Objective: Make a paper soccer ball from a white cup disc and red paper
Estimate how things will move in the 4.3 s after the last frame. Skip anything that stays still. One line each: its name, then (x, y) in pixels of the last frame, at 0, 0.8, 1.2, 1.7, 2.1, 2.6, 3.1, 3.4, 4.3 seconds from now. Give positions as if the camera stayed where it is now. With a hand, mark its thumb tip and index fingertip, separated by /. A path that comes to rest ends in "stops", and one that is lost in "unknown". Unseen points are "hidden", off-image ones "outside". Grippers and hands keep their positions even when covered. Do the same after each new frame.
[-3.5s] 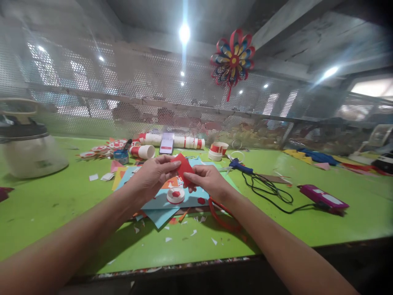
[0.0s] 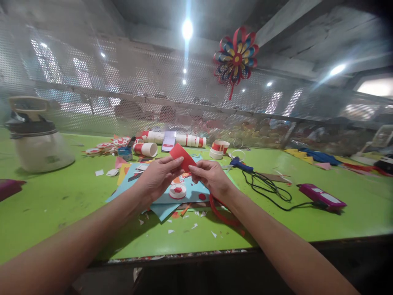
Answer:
red paper piece: (182, 158) (173, 159) (172, 156) (165, 144) (165, 146) (166, 148) (167, 150) stops
large red-handled scissors: (219, 204) (213, 193) (216, 190) (218, 179) (194, 168) (193, 172) (196, 174) stops
left hand: (185, 160)/(184, 161) (177, 159)/(175, 162) (176, 156)/(172, 161) (167, 144)/(166, 147) (169, 145)/(168, 148) (169, 148)/(169, 154) (171, 150)/(170, 155) (170, 150)/(168, 155) (170, 151)/(172, 155)
right hand: (188, 167)/(193, 175) (232, 209)/(216, 192) (224, 198)/(220, 190) (224, 199)/(216, 185) (198, 189)/(192, 184) (193, 195)/(190, 183) (195, 195)/(192, 185) stops

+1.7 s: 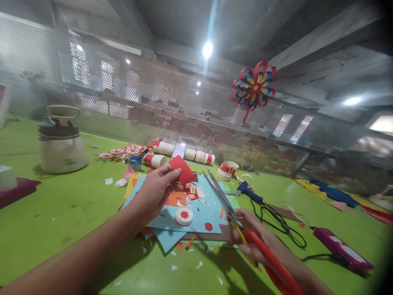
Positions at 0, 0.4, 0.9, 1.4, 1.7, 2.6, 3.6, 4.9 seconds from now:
large red-handled scissors: (238, 227) (215, 215) (212, 215) (213, 218) (213, 218) (214, 219) stops
left hand: (185, 171)/(183, 173) (186, 172)/(184, 174) (185, 174)/(183, 179) (187, 176)/(184, 180) (185, 176)/(182, 180) (186, 176)/(185, 180) (187, 177)/(186, 181) (188, 179)/(188, 183)
right hand: (239, 245)/(229, 222) (212, 228)/(203, 216) (204, 230)/(200, 213) (205, 230)/(202, 216) (204, 229)/(201, 214) (204, 230)/(201, 217) (205, 229)/(201, 218) (206, 227)/(203, 218)

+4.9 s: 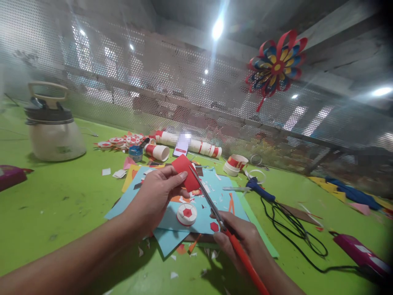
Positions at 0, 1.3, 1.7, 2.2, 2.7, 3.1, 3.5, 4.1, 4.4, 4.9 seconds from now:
red paper piece: (186, 173) (193, 181) (192, 181) (192, 182) (193, 183) (193, 183) (195, 187) stops
left hand: (192, 174)/(193, 179) (199, 182)/(197, 187) (199, 184)/(197, 188) (200, 184)/(200, 188) (199, 185)/(201, 186) (200, 186)/(202, 188) (202, 190)/(199, 196) (202, 189)/(197, 196) (201, 189)/(198, 196) (201, 189)/(200, 193)
right hand: (213, 233)/(209, 219) (216, 231)/(209, 222) (215, 232)/(210, 222) (214, 231)/(210, 222) (215, 231)/(210, 222) (214, 231)/(210, 222) (215, 232)/(210, 223) (214, 232)/(210, 224) (214, 230)/(210, 225) (213, 229)/(210, 227)

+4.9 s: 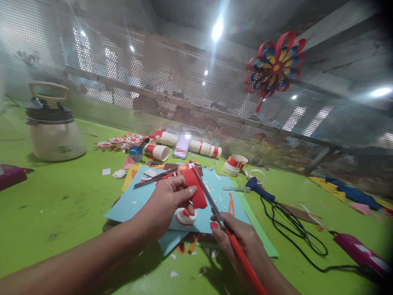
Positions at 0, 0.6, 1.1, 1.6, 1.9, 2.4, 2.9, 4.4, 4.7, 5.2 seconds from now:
red paper piece: (194, 188) (194, 188) (195, 189) (195, 190) (194, 191) (193, 191) (171, 198) hidden hidden hidden
large red-handled scissors: (225, 229) (225, 230) (224, 229) (224, 229) (224, 228) (236, 212) (238, 205) (244, 229) stops
narrow red paper strip: hidden hidden hidden hidden hidden hidden hidden (203, 199) (205, 200) (212, 200)
left hand: (201, 189)/(200, 192) (201, 190)/(199, 195) (202, 190)/(197, 196) (202, 191)/(198, 198) (203, 192)/(197, 199) (200, 190)/(198, 194) (173, 195)/(175, 194) (192, 181)/(200, 191) (204, 194)/(199, 205) (209, 213)/(204, 220)
right hand: (213, 229)/(210, 227) (213, 227)/(209, 226) (212, 227)/(209, 225) (213, 227)/(211, 230) (213, 226)/(212, 231) (224, 209)/(223, 209) (232, 198)/(234, 194) (216, 202)/(217, 206) (217, 198)/(219, 202) (223, 191)/(221, 186)

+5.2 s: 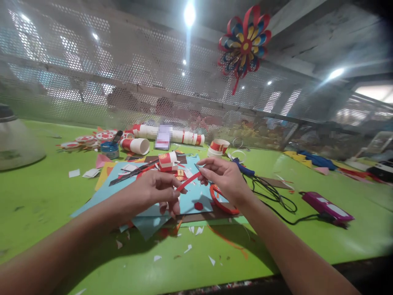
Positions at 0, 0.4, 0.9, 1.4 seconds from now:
narrow red paper strip: (189, 180) (191, 182) (189, 188) (189, 185)
left hand: (186, 193)/(183, 200) (191, 191)/(189, 202) (196, 191)/(189, 204) (193, 188)/(188, 199)
right hand: (199, 170)/(198, 166) (199, 177)/(191, 170) (193, 187)/(188, 177) (208, 171)/(203, 171)

